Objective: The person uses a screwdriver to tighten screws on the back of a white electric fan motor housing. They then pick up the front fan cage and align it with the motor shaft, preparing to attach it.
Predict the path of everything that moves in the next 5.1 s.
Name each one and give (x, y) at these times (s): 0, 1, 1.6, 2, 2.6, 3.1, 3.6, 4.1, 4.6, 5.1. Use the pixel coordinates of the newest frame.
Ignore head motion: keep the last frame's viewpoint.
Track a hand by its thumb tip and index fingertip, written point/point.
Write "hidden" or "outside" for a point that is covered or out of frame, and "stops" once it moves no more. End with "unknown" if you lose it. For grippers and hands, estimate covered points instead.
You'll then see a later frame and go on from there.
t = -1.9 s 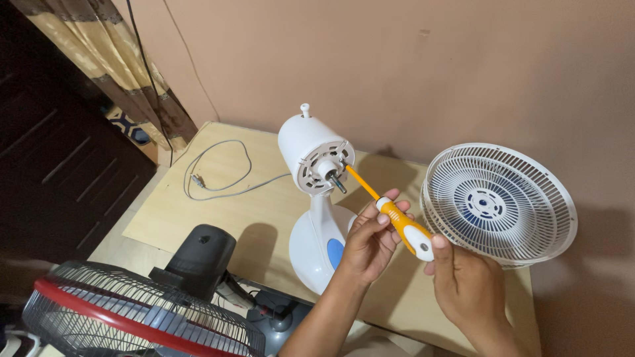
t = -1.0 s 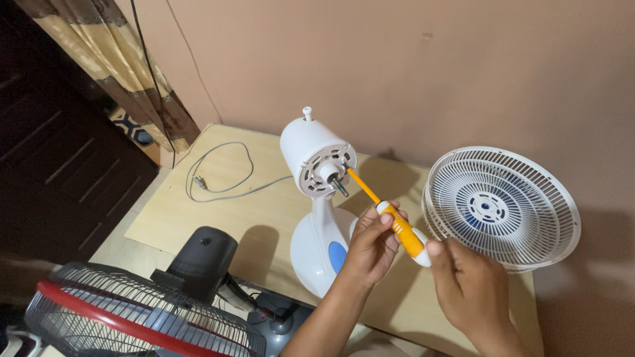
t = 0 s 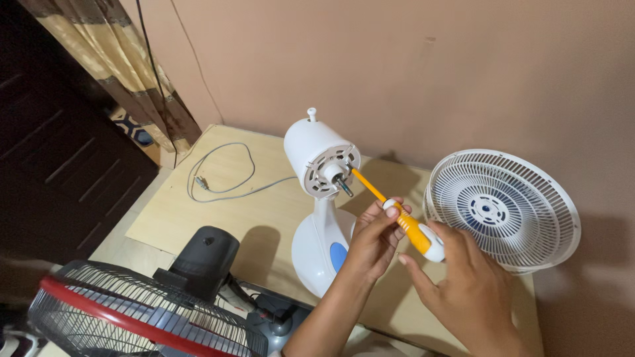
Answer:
orange and white screwdriver: (399, 213) (397, 208) (480, 280) (474, 305) (425, 287) (409, 285) (363, 260) (355, 248) (346, 243) (330, 250)
small metal screw: hidden hidden hidden hidden (371, 232) (355, 231) (320, 193) (318, 187) (315, 183) (306, 185)
left hand: (393, 210)/(397, 203) (370, 213)/(384, 201) (396, 259)/(394, 244) (410, 248)/(409, 249) (361, 226)/(368, 228) (346, 225)/(352, 227) (314, 197)/(324, 194) (313, 190)/(323, 188) (311, 188)/(322, 187) (317, 218)/(327, 222)
right hand: (407, 260)/(435, 224) (401, 225)/(404, 225) (488, 305)/(481, 295) (481, 325)/(477, 315) (436, 311)/(432, 294) (421, 311)/(421, 290) (374, 289)/(367, 279) (373, 270)/(362, 273) (370, 259)/(351, 267) (350, 276)/(336, 259)

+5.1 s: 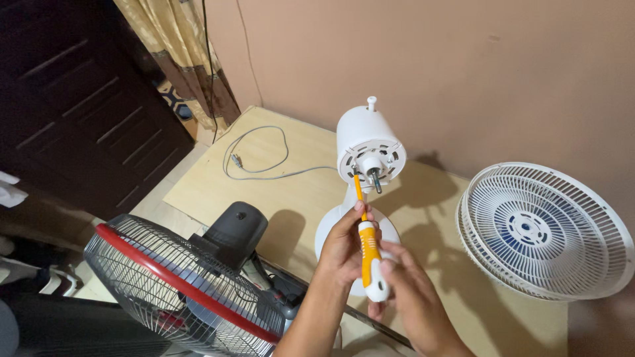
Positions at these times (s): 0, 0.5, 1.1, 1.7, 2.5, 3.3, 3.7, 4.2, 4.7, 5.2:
orange and white screwdriver: (368, 236) (372, 235) (376, 247) (368, 233) (372, 226) (377, 228) (371, 233) (375, 222) (374, 227) (373, 230)
small metal screw: (354, 169) (355, 173) (355, 179) (347, 177) (347, 168) (350, 170) (338, 173) (349, 167) (336, 172) (345, 170)
left hand: (358, 203)/(366, 208) (353, 215)/(379, 216) (373, 222)/(379, 228) (357, 232)/(375, 227) (355, 226)/(375, 215) (362, 219)/(382, 212) (372, 211)/(381, 216) (360, 220)/(382, 210) (369, 209)/(393, 203) (371, 216)/(395, 202)
right hand: (389, 262)/(373, 245) (371, 282)/(392, 255) (376, 301)/(396, 271) (411, 270)/(371, 274) (395, 256)/(376, 268) (415, 252)/(383, 268) (358, 279)/(384, 258) (415, 245)/(381, 259) (370, 273)/(401, 261) (386, 260)/(381, 268)

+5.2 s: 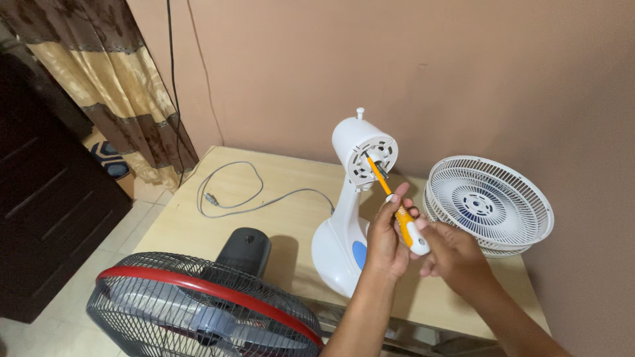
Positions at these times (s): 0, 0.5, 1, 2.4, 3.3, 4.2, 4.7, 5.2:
left hand: (394, 198)/(405, 185) (394, 201)/(403, 189) (385, 202)/(401, 188) (378, 207)/(398, 192) (377, 199)/(396, 191) (336, 146)/(337, 150) (356, 133)/(339, 132) (358, 135)/(342, 131)
right hand: (420, 225)/(412, 238) (406, 240)/(415, 222) (407, 248)/(413, 215) (435, 212)/(404, 241) (411, 244)/(428, 235) (406, 224)/(400, 202) (394, 225)/(398, 209) (392, 210)/(398, 205)

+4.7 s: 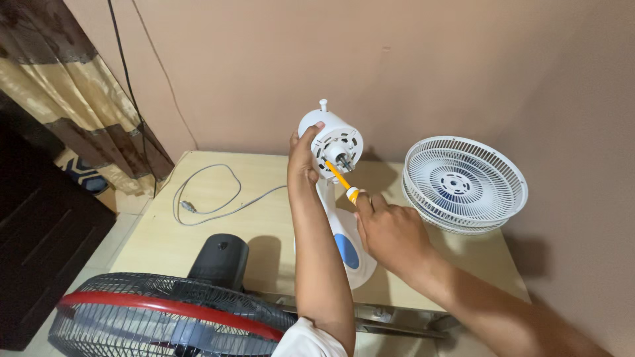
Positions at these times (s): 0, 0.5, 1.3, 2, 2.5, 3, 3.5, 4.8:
orange and white screwdriver: (353, 195) (358, 192) (444, 249) (439, 245) (441, 246) (428, 246) stops
white round fan cage: (456, 183) (456, 183) (456, 183) (471, 178) (466, 179) (481, 141) (391, 170) (333, 163)
left hand: (320, 125)/(306, 125) (322, 127)/(308, 124) (310, 126)/(293, 133) (455, 194)/(428, 198) (430, 200)/(423, 198) (426, 183)/(418, 176) (354, 244)/(353, 235) (304, 235)/(298, 231)
right hand: (362, 217)/(365, 200) (358, 203)/(365, 196) (445, 260)/(449, 250) (446, 259)/(445, 244) (452, 258)/(460, 240) (565, 215)/(544, 198) (502, 151)/(486, 137) (419, 143)/(410, 130)

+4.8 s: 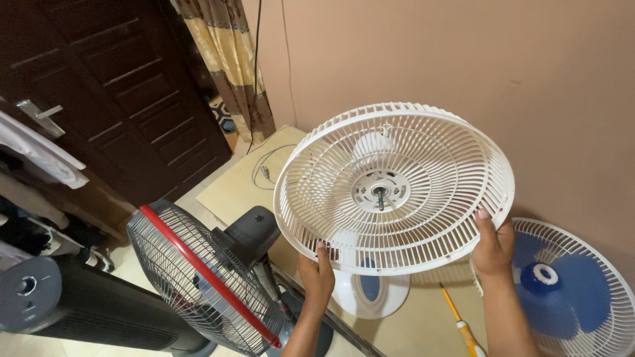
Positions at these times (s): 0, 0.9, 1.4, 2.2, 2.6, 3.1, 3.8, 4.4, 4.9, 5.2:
left hand: (320, 243)/(319, 237) (363, 253)/(364, 247) (335, 252)/(340, 249) (311, 236)/(315, 234) (340, 249)/(343, 246) (337, 244)/(341, 240) (304, 227)/(312, 228) (345, 252)/(349, 255) (329, 243)/(330, 239) (319, 234)/(320, 233)
right hand: (482, 212)/(479, 193) (417, 250)/(418, 232) (437, 241)/(451, 222) (472, 171)/(473, 157) (463, 220)/(468, 205) (432, 241)/(447, 227) (478, 173)/(484, 162) (445, 239)/(452, 228) (458, 233)/(474, 222) (483, 182)/(507, 155)

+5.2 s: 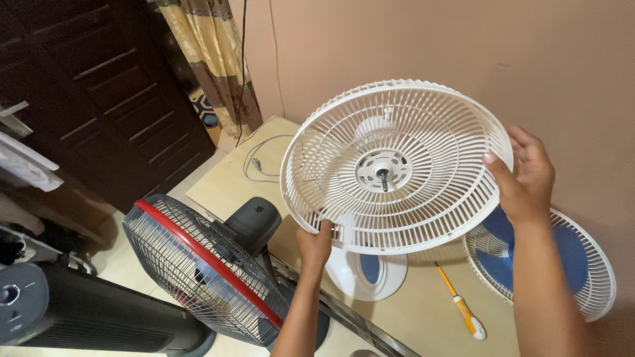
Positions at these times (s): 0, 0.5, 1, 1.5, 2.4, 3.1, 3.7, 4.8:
left hand: (326, 220)/(327, 219) (313, 207)/(309, 202) (345, 226)/(346, 222) (320, 212)/(321, 209) (308, 193)/(299, 185) (384, 183)/(369, 167) (381, 179)/(379, 175) (376, 183)/(374, 175)
right hand: (490, 156)/(511, 129) (487, 170)/(489, 161) (445, 204)/(448, 198) (471, 189)/(481, 172) (465, 191)/(471, 183) (458, 194)/(464, 186) (458, 189)/(464, 181) (379, 178)/(380, 158)

